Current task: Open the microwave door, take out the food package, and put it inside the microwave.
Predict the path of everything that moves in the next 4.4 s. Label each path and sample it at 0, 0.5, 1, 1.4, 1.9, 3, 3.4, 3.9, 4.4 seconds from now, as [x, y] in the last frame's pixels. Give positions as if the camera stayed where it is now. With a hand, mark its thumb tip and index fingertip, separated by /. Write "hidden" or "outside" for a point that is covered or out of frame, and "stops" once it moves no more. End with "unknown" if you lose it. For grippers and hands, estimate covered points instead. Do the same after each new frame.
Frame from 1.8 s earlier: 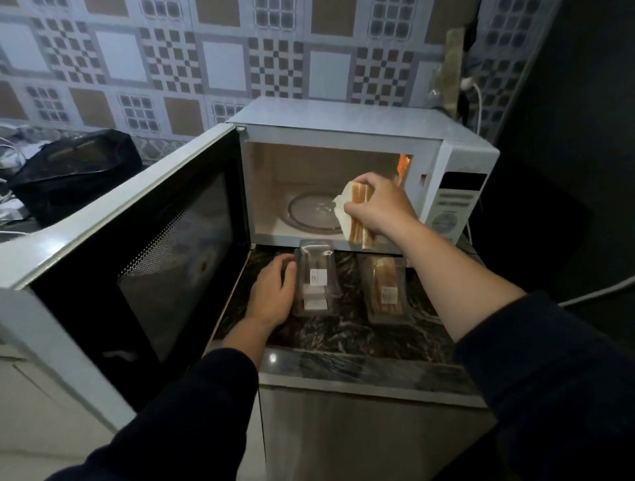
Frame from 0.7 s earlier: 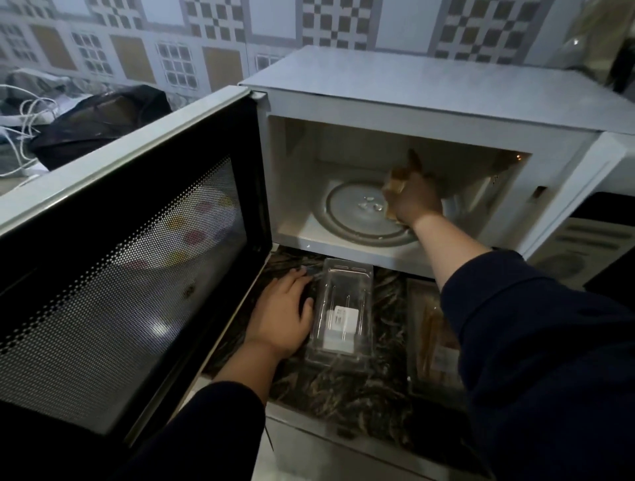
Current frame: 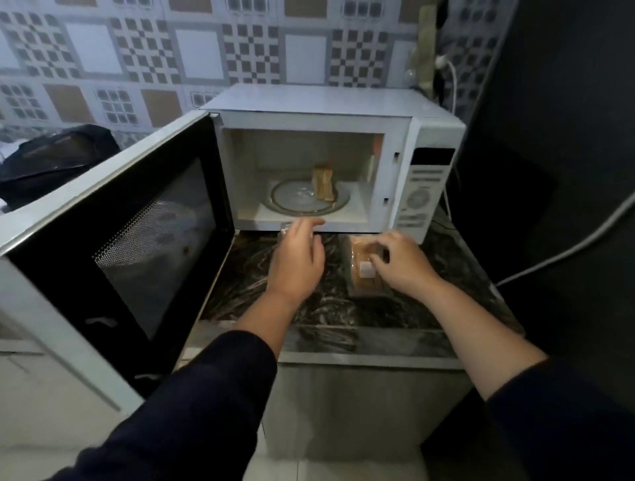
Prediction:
triangular sandwich: [363, 263] [363, 263] [363, 263] [363, 263] [359, 245] [427, 281] [407, 221] [310, 182] [288, 182]
clear plastic sandwich box: [365, 266] [363, 263] [365, 264] [370, 250] [372, 227] [367, 254] stops
left hand: [317, 234]/[323, 218] [361, 298]/[347, 265] [367, 295]/[349, 270] [373, 274]/[355, 242] [367, 197]/[368, 201] [363, 259]/[367, 260] [355, 241]/[354, 239] [265, 241]/[265, 231] [271, 255]/[266, 241]
right hand: [372, 254]/[362, 246] [375, 292]/[367, 287] [378, 289]/[377, 293] [389, 257]/[384, 256] [350, 251]/[365, 225] [419, 269]/[432, 247] [395, 210]/[411, 182] [301, 170]/[312, 157] [280, 174]/[289, 175]

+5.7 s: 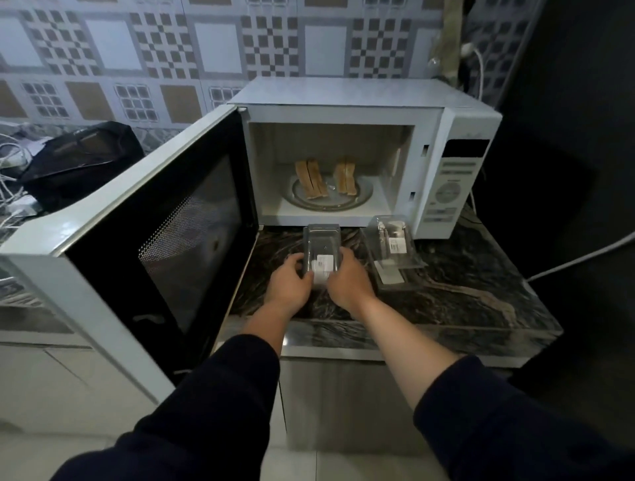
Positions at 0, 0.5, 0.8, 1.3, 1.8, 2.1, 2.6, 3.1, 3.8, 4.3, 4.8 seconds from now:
clear plastic sandwich box: [321, 255] [320, 260] [321, 257] [320, 258] [320, 258] [320, 258] [320, 258] [323, 248] [320, 167] [305, 34] [309, 61]
clear plastic sandwich box: [393, 251] [393, 251] [393, 251] [395, 249] [389, 259] [388, 259] [393, 258] [388, 249] [406, 173] [398, 34] [371, 59]
left hand: [313, 270]/[304, 253] [305, 279]/[304, 264] [307, 260]/[298, 247] [380, 244]/[378, 233] [378, 274]/[372, 257] [381, 280]/[375, 259] [385, 258]/[372, 243] [342, 256]/[322, 225] [349, 186]/[321, 135] [334, 40]/outside [333, 63]/[312, 29]
right hand: [329, 275]/[335, 252] [340, 282]/[337, 265] [341, 275]/[341, 259] [409, 244]/[409, 232] [412, 284]/[407, 266] [414, 286]/[408, 268] [416, 263]/[416, 254] [374, 260]/[390, 226] [382, 183]/[422, 125] [373, 28]/outside [351, 51]/[375, 19]

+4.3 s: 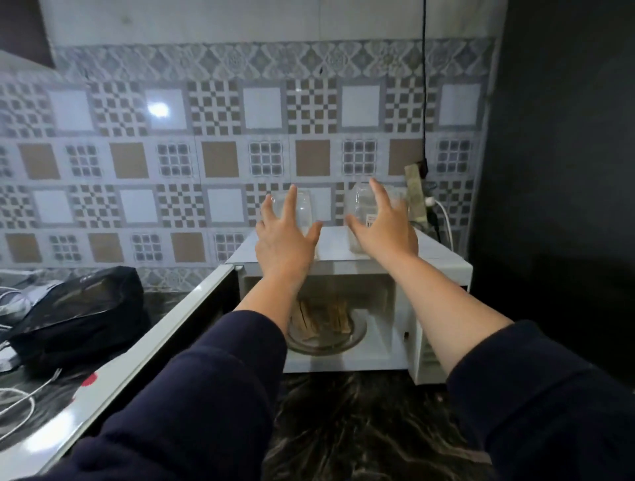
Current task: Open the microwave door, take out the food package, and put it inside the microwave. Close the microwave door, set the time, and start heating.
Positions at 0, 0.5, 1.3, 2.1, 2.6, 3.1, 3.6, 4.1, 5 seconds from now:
clear plastic sandwich box: [369, 213] [351, 219] [354, 223] stops
microwave door: [159, 382] [159, 382] [159, 382] [159, 382] [178, 422] [227, 401] [281, 387] [311, 346] [304, 325]
left hand: [317, 220]/[290, 182] [320, 223]/[301, 200] [314, 273]/[292, 255] outside outside [127, 432]/[151, 345] [303, 407]/[289, 321] [383, 341]/[357, 281] [422, 338]/[376, 276]
right hand: [348, 211]/[374, 174] [334, 215]/[351, 192] [353, 289]/[362, 281] outside outside outside/[68, 448] [310, 453]/[341, 367] [419, 341]/[425, 287] [415, 304]/[425, 256]

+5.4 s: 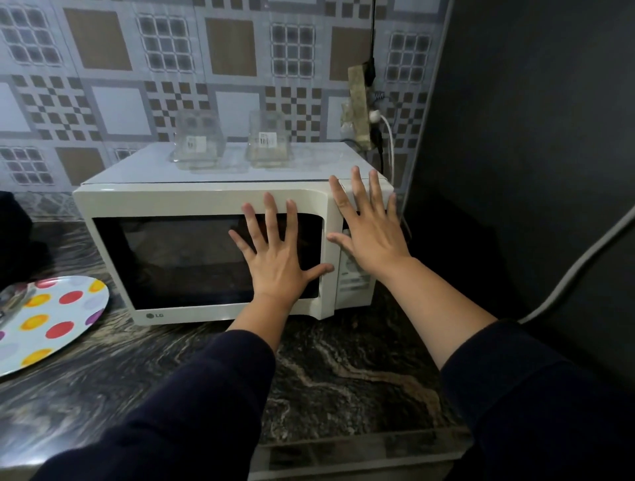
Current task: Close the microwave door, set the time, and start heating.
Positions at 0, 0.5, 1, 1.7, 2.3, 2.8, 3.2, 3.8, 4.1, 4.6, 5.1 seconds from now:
left hand: [336, 265]/[284, 199] [336, 258]/[284, 195] [324, 276]/[289, 227] [334, 350]/[310, 320] [334, 348]/[310, 319] [333, 347]/[311, 318] [335, 348]/[310, 319] [302, 356]/[285, 329] stops
right hand: [326, 231]/[337, 174] [324, 227]/[332, 173] [343, 271]/[350, 225] [350, 313]/[358, 277] [350, 309]/[357, 275] [349, 292]/[362, 257] [350, 291]/[361, 257] [317, 355]/[318, 331] stops

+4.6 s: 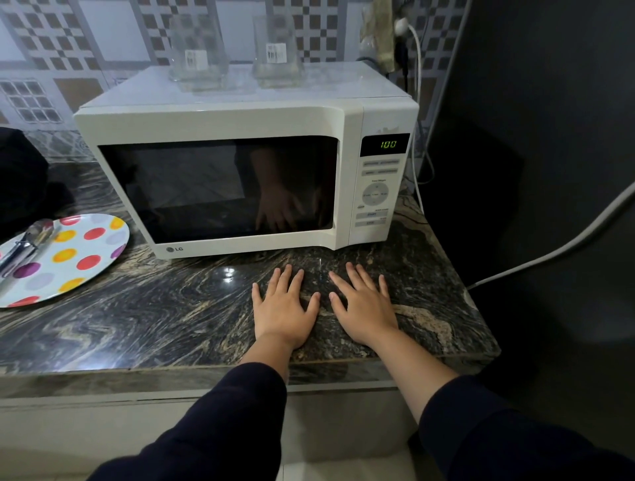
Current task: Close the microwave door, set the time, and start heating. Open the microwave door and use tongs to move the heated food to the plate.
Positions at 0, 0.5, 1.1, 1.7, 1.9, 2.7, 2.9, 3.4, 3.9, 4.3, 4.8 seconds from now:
microwave door: [221, 186] [221, 186] [221, 186] [221, 186] [221, 186] [221, 186] [221, 186] [221, 186] [223, 188] [233, 192] [230, 203]
left hand: [316, 289]/[300, 264] [316, 288]/[300, 264] [316, 288]/[300, 264] [316, 288]/[300, 263] [317, 287]/[301, 263] [335, 238]/[316, 195] [351, 190]/[332, 133] [355, 188]/[344, 119] [338, 190]/[343, 123] [339, 179]/[336, 126] [258, 141]/[236, 104]
right hand: [332, 290]/[331, 267] [332, 290]/[331, 266] [340, 279]/[345, 255] [368, 238]/[377, 211] [367, 238]/[375, 211] [374, 213]/[385, 168] [377, 177]/[388, 118] [368, 166]/[370, 90] [366, 161]/[373, 83] [395, 121]/[371, 72] [311, 147]/[319, 107]

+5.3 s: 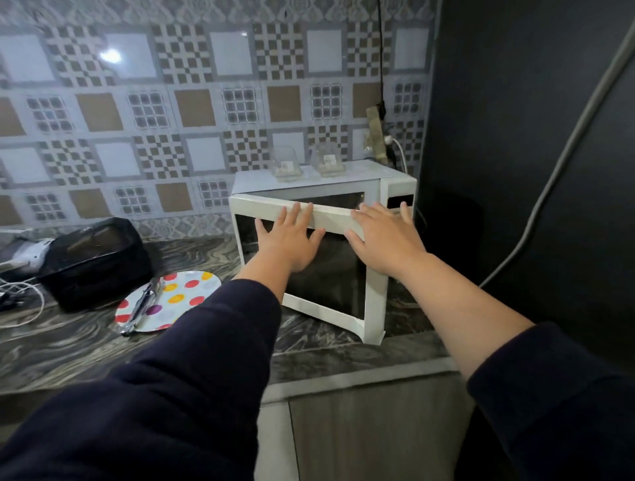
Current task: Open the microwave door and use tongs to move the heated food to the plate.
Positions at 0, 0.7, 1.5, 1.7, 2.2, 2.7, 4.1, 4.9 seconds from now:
microwave door: [303, 266] [232, 285] stops
polka dot plate: [171, 300] [171, 300] [171, 300] [173, 301] [164, 299] [115, 349] outside [365, 307]
metal tongs: [142, 304] [142, 304] [142, 304] [149, 305] [139, 304] [78, 363] outside [343, 314]
left hand: [321, 226]/[308, 200] [131, 369]/[127, 336] [130, 308]/[127, 298] [141, 307]/[135, 298] [131, 303]/[125, 295] [70, 367]/[42, 360] outside [356, 312]/[316, 310]
right hand: [347, 228]/[351, 207] [157, 368]/[171, 359] [185, 309]/[206, 292] [192, 307]/[209, 293] [179, 305]/[204, 291] [139, 365]/[173, 333] outside/[443, 470] [397, 313]/[411, 293]

